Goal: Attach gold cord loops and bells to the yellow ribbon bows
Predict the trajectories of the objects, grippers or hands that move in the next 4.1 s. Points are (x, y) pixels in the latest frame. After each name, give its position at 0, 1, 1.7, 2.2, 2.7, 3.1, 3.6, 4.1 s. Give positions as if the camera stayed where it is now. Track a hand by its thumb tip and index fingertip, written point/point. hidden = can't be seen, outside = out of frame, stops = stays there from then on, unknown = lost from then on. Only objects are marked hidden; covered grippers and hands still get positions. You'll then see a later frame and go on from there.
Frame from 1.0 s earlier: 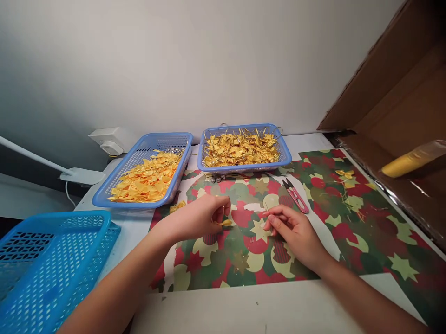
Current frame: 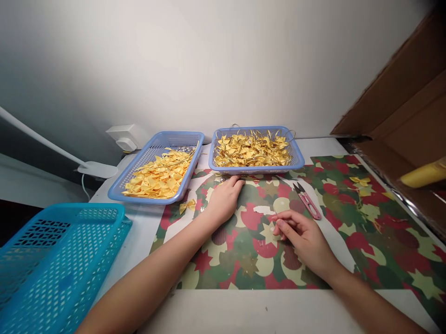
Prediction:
left hand: (234, 190)/(244, 185) (220, 193)/(231, 190) (270, 215)/(272, 214) (270, 224)/(275, 209) (268, 222)/(273, 208) (268, 224)/(274, 208) (268, 224)/(274, 209) (270, 227)/(276, 211)
right hand: (277, 218)/(272, 223) (278, 218)/(272, 223) (283, 216)/(277, 220) (279, 228)/(275, 238) (281, 230)/(277, 240) (282, 231)/(279, 241) stops

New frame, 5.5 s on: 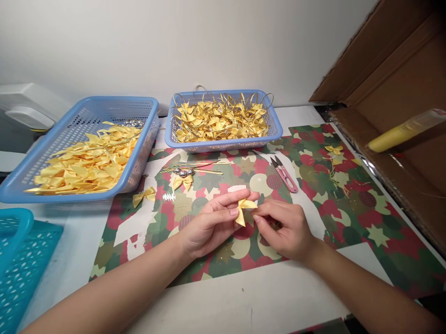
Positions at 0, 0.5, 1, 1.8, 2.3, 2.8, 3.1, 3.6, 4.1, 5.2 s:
yellow ribbon bow: (242, 209) (242, 209) (242, 209) (242, 213) (244, 216) (240, 217) (242, 219) (241, 215) (247, 210) (248, 218)
left hand: (241, 212)/(248, 193) (240, 212)/(248, 193) (240, 213)/(249, 193) (243, 215)/(251, 196) (244, 219)/(252, 199) (241, 216)/(251, 205) (244, 218)/(251, 208) (246, 214)/(247, 203) (252, 211)/(254, 200) (251, 211)/(258, 201)
right hand: (261, 214)/(257, 227) (261, 215)/(258, 229) (260, 216)/(256, 229) (255, 215)/(250, 227) (253, 215)/(247, 224) (252, 214)/(249, 225) (251, 215)/(248, 226) (251, 215)/(245, 223) (249, 209)/(244, 222) (252, 206)/(246, 214)

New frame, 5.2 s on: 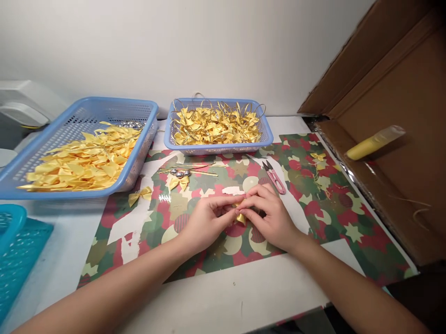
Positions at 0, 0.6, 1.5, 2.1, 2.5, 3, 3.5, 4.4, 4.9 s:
yellow ribbon bow: (240, 217) (237, 222) (227, 221) (226, 205) (209, 199) stops
small silver bell: hidden hidden hidden hidden hidden (218, 183) (238, 200) (236, 192) (234, 187)
left hand: (244, 210)/(250, 201) (242, 211)/(251, 199) (232, 210)/(245, 194) (218, 202)/(234, 190) (187, 181)/(198, 180) (218, 179)/(222, 182) (231, 199)/(226, 196) (220, 182)/(226, 182) (234, 186)/(234, 181)
right hand: (244, 206)/(238, 212) (240, 205)/(237, 212) (241, 198)/(237, 205) (363, 160)/(356, 161) (252, 199)/(250, 199) (236, 202)/(241, 202) (240, 205)/(251, 207) (247, 185)/(248, 189) (241, 198)/(242, 205)

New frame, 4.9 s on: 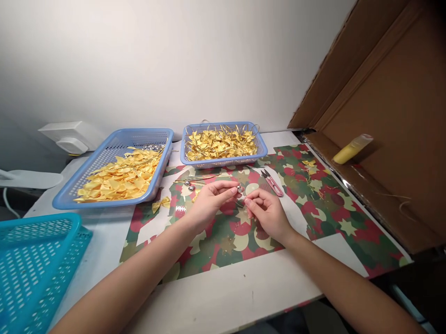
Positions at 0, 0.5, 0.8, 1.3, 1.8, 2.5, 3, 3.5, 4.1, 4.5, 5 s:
yellow ribbon bow: (220, 201) (220, 201) (220, 201) (220, 201) (230, 200) (237, 204) (241, 201) (240, 202) (239, 205) (240, 205) (237, 200)
small silver bell: (239, 189) (242, 197) (240, 202) (236, 212) stops
left hand: (239, 189)/(239, 186) (244, 195)/(241, 194) (245, 200)/(243, 201) (233, 193)/(225, 198) (225, 205)/(222, 205) (240, 207)/(237, 201) (242, 203)/(235, 204) (242, 205)/(234, 206) (240, 207)/(235, 210) (239, 208)/(234, 213) (233, 206)/(230, 213)
right hand: (245, 199)/(246, 205) (243, 199)/(245, 205) (239, 205)/(238, 205) (248, 200)/(245, 203) (250, 199)/(248, 203) (244, 202)/(241, 204) (251, 202)/(253, 213) (251, 207)/(256, 219) (250, 209)/(254, 220) (250, 210)/(249, 222) (245, 206)/(245, 219)

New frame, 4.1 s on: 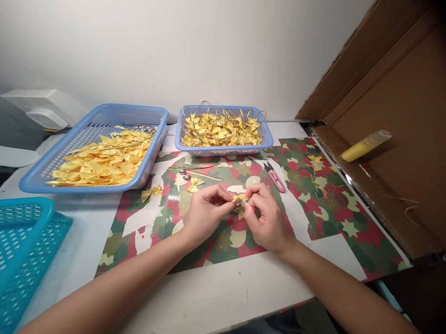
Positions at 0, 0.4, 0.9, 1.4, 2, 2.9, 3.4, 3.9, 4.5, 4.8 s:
yellow ribbon bow: (239, 199) (240, 200) (237, 194) (238, 197) (234, 191) (233, 190) (234, 188) (235, 189) (234, 187) (238, 192)
left hand: (239, 201)/(233, 205) (238, 203)/(233, 207) (232, 200)/(228, 208) (233, 202)/(229, 216) (228, 197)/(228, 201) (227, 194)/(228, 197) (225, 192)/(228, 195) (225, 194)/(228, 198) (226, 191)/(227, 194) (228, 196)/(230, 200)
right hand: (250, 204)/(254, 217) (250, 206)/(249, 219) (244, 201)/(244, 215) (243, 203)/(243, 216) (239, 209)/(238, 196) (246, 207)/(249, 212) (246, 202)/(249, 212) (248, 199)/(248, 208) (248, 203)/(250, 205) (244, 204)/(244, 213)

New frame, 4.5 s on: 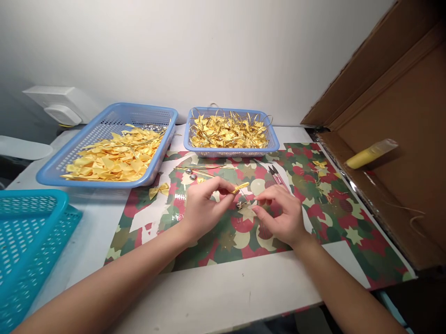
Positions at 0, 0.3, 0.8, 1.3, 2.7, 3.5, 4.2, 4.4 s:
yellow ribbon bow: (240, 188) (244, 193) (251, 202) (254, 200) (252, 215) (247, 219) (248, 216) (244, 219)
small silver bell: (240, 205) (239, 204) hidden hidden (253, 215) (248, 212) (243, 210) (241, 212)
left hand: (232, 191)/(234, 195) (234, 197)/(236, 201) (241, 205)/(243, 213) (243, 201)/(244, 214) (253, 213)/(253, 218) (250, 212)/(253, 213) (246, 201)/(245, 205) (246, 202)/(247, 208)
right hand: (254, 205)/(256, 206) (249, 206)/(250, 215) (256, 200)/(256, 198) (263, 193)/(259, 201) (305, 164)/(310, 177) (292, 171)/(300, 181) (291, 168)/(295, 177) (293, 169)/(298, 175)

